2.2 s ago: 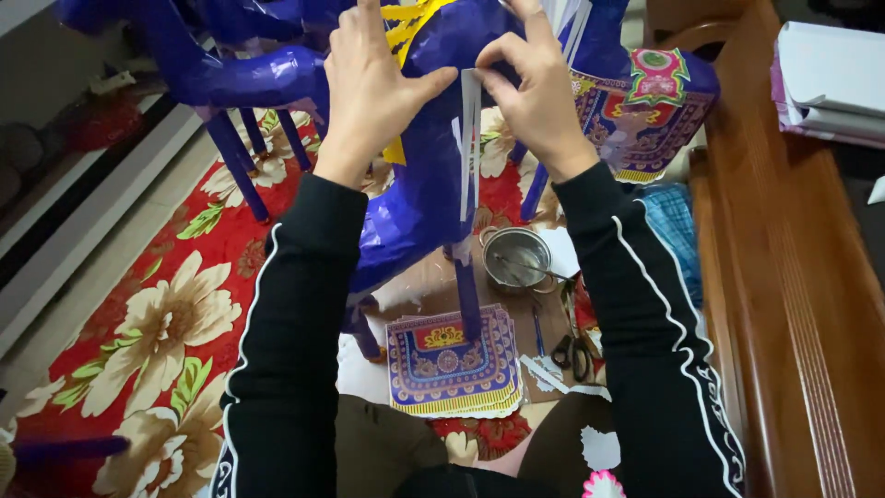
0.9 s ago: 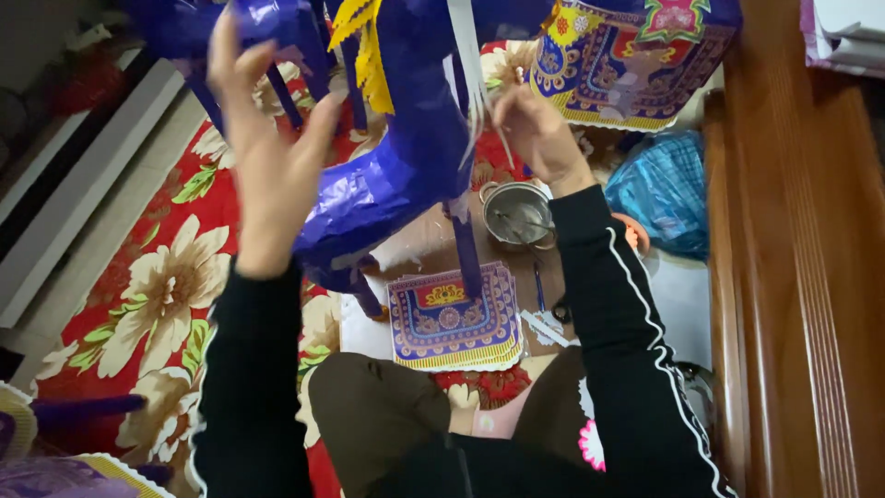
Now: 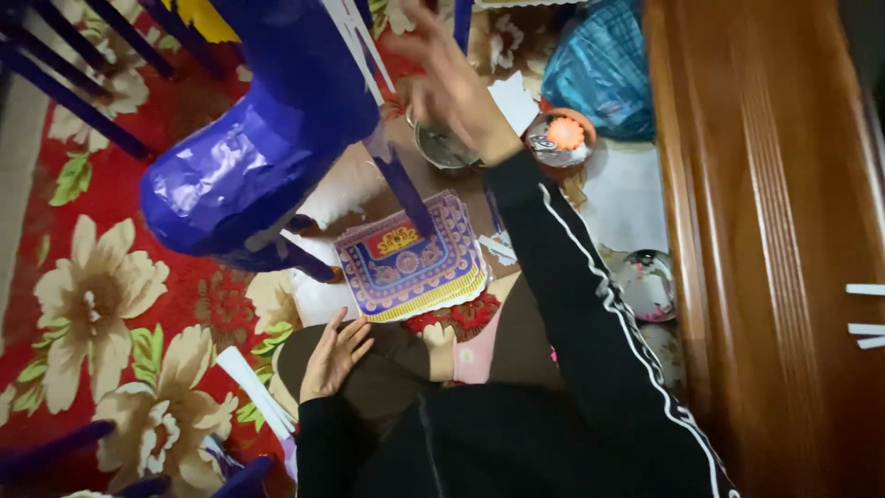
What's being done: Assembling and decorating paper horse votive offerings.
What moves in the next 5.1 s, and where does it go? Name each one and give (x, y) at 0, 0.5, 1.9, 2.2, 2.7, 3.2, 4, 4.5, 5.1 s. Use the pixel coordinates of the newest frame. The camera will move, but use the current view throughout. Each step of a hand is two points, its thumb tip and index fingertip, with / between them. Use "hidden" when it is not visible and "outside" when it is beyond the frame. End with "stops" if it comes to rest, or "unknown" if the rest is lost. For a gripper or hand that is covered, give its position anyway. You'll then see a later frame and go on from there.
small feather-shaped printed paper cutout: (560, 314) (560, 314) (579, 311) (577, 310) (461, 186) (439, 207) (396, 246) (345, 275) (299, 129)
left hand: (332, 329)/(347, 308) (327, 332)/(343, 311) (344, 326)/(363, 307) (347, 323)/(365, 306) (346, 330)/(365, 308) (336, 323)/(368, 306) (415, 263)/(407, 243) (352, 259)/(348, 257) (296, 124)/(273, 121)
right hand: (434, 52)/(415, 14) (494, 135)/(482, 111) (594, 296)/(593, 283) (600, 292)/(602, 290) (487, 173)/(491, 168) (429, 155)/(433, 156) (418, 227)/(422, 226) (360, 281)/(340, 242) (361, 106)/(360, 101)

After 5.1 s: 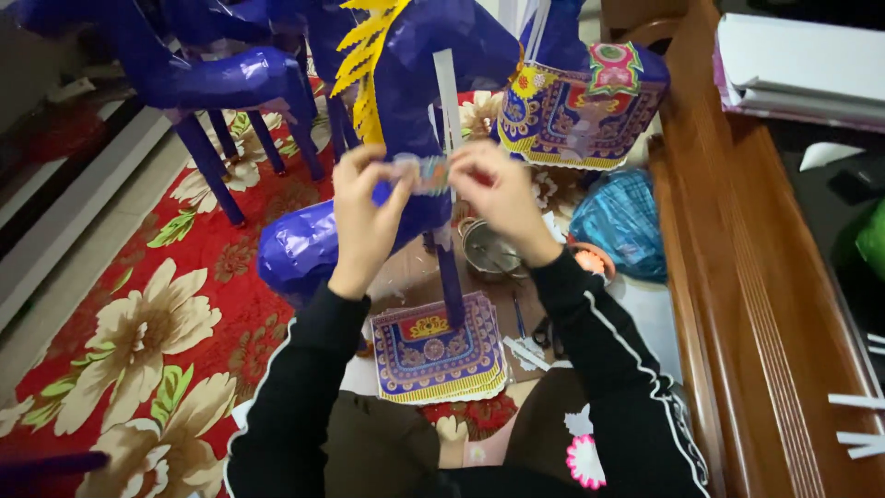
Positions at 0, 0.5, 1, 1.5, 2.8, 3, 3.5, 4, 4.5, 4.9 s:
small feather-shaped printed paper cutout: (426, 173) (428, 69) (433, 66) (429, 64) hidden hidden hidden hidden hidden hidden
left hand: (409, 180)/(395, 176) (415, 71)/(391, 69) (419, 75)/outside (414, 67)/outside (217, 493)/(212, 490) outside (251, 482)/(252, 482) (199, 481)/(203, 481) (186, 470)/(175, 468) (257, 382)/(260, 373)
right hand: (451, 180)/(451, 177) (453, 70)/(471, 73) (461, 67)/(480, 68) (445, 62)/outside (442, 413)/(428, 397) (430, 411)/(418, 398) (426, 411)/(417, 397) (454, 417)/(447, 400) (442, 420)/(435, 403) (387, 406)/(368, 393)

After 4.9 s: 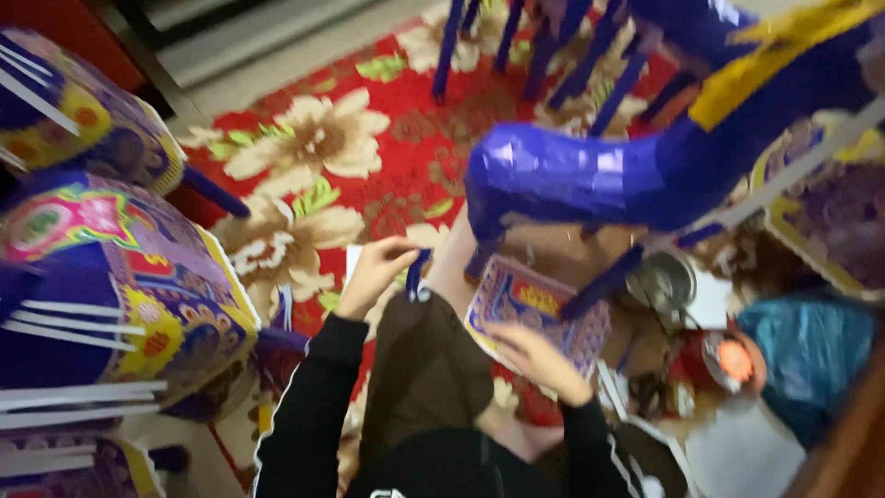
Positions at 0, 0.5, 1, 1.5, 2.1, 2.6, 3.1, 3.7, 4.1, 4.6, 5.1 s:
purple paper horse with yellow mane: (636, 173) (636, 173) (636, 173) (636, 173) (636, 173) (636, 173) (636, 173) (618, 182) (641, 196) (663, 216) (670, 213)
purple and white paper tail fringe: (418, 274) (513, 318) (507, 332) (518, 314) (515, 312) (518, 313) (486, 307) (426, 254) (445, 243) (479, 238) (516, 240)
left hand: (415, 254)/(419, 249) (510, 297)/(521, 290) (519, 293)/(523, 284) (519, 302)/(531, 286) (515, 303)/(526, 287) (515, 303)/(525, 289) (488, 299)/(500, 284) (414, 238)/(415, 222) (444, 232)/(440, 218) (529, 222)/(537, 199) (586, 217)/(604, 194)
right hand: (498, 351)/(488, 328) (557, 316)/(537, 285) (548, 320)/(529, 289) (562, 315)/(532, 282) (558, 321)/(534, 295) (552, 319)/(523, 289) (532, 305)/(504, 275) (470, 273)/(482, 254) (482, 290)/(490, 276) (512, 329)/(517, 324) (524, 315)/(522, 299)

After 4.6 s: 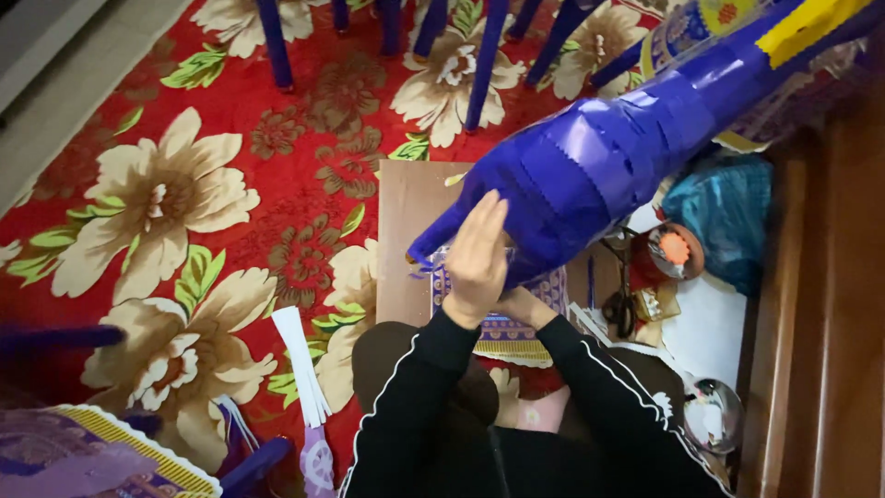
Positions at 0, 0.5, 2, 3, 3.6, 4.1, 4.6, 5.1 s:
purple paper horse with yellow mane: (615, 152) (629, 152) (635, 162) (559, 163) (559, 168) (523, 193) stops
purple and white paper tail fringe: (440, 263) (484, 250) (497, 245) hidden hidden hidden hidden hidden
thin dark glue brush: (663, 250) (663, 250) (663, 250) (663, 250) (663, 250) (663, 250) (648, 234) (612, 258)
left hand: (492, 223)/(498, 198) (562, 201)/(581, 172) (450, 264)/(449, 235) (444, 285)/(429, 274) (445, 281)/(426, 259) (368, 326)/(362, 319) (418, 329)/(411, 318) (430, 337)/(430, 318)
right hand: (482, 305)/(482, 296) (493, 292)/(482, 273) (481, 307)/(474, 293) (557, 261)/(579, 236) (553, 262)/(591, 233) (515, 324)/(518, 322) (595, 245)/(591, 236) (567, 274)/(560, 266)

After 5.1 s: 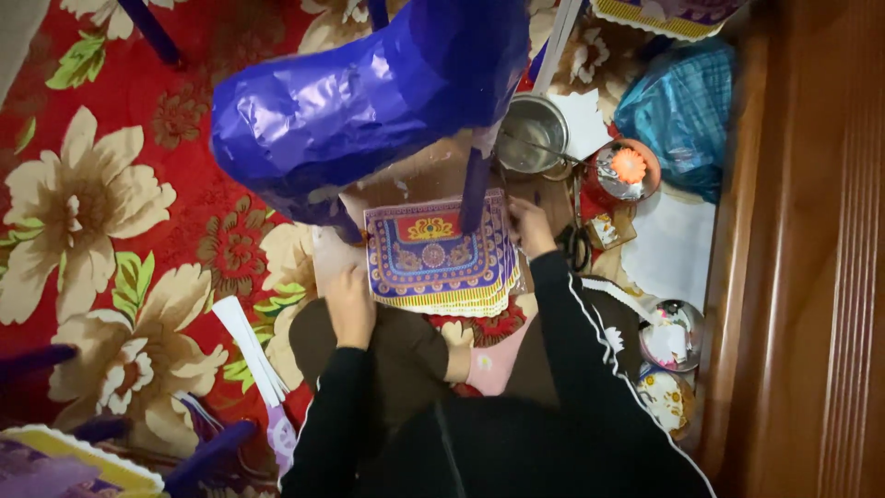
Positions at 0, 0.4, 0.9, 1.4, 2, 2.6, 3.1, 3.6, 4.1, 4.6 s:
thin dark glue brush: (503, 180) (532, 261) (491, 287) (468, 224) (491, 245) (611, 183) hidden hidden hidden hidden
left hand: (367, 289)/(363, 270) (426, 290)/(405, 247) (428, 294)/(407, 248) (431, 292)/(409, 250) (435, 294)/(411, 251) (377, 288)/(372, 278) (253, 354)/(234, 335) (259, 424)/(257, 422) (265, 435)/(266, 438) (268, 436)/(257, 438)
right hand: (513, 202)/(507, 195) (554, 278)/(543, 274) (493, 303)/(490, 296) (490, 261)/(483, 251) (482, 264)/(477, 258) (550, 206)/(555, 189) (477, 305)/(474, 289) (433, 290)/(429, 281) (427, 300)/(422, 291) (425, 303)/(420, 293)

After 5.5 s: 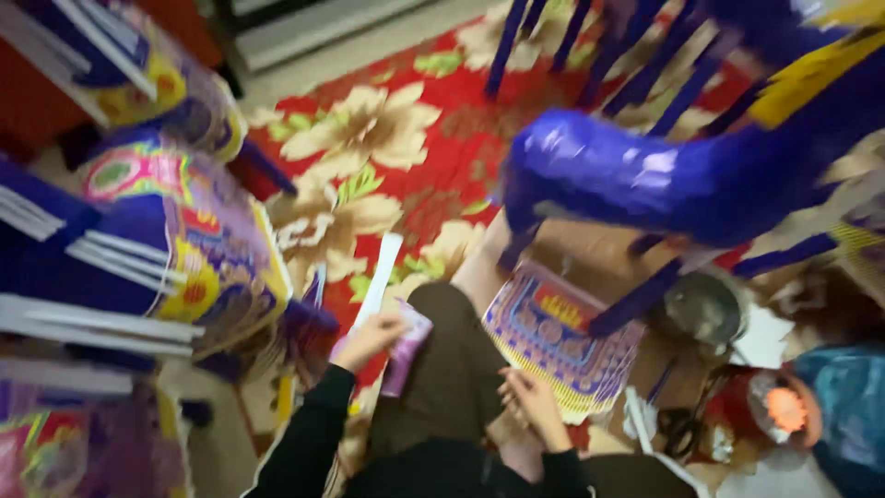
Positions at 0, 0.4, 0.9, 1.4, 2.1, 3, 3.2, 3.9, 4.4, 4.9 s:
lilac paper stirrup cutout: (405, 346) (501, 364) (519, 359) (516, 361) (514, 363) (519, 361) (520, 365) (519, 381) (529, 373) (538, 386)
left hand: (407, 326)/(405, 335) (520, 344)/(522, 344) (519, 360)/(524, 343) (504, 349)/(505, 338) (515, 349)/(525, 351) (518, 349)/(525, 351) (519, 346)/(518, 351) (519, 341)/(524, 341) (519, 336)/(520, 329) (542, 372)/(557, 353)
right hand: (510, 376)/(501, 372) (509, 366)/(515, 342) (530, 372)/(527, 360) (530, 374)/(526, 361) (528, 381)/(523, 369) (536, 380)/(533, 368) (535, 383)/(535, 369) (526, 394)/(526, 385) (532, 389)/(534, 383) (532, 396)/(538, 393)

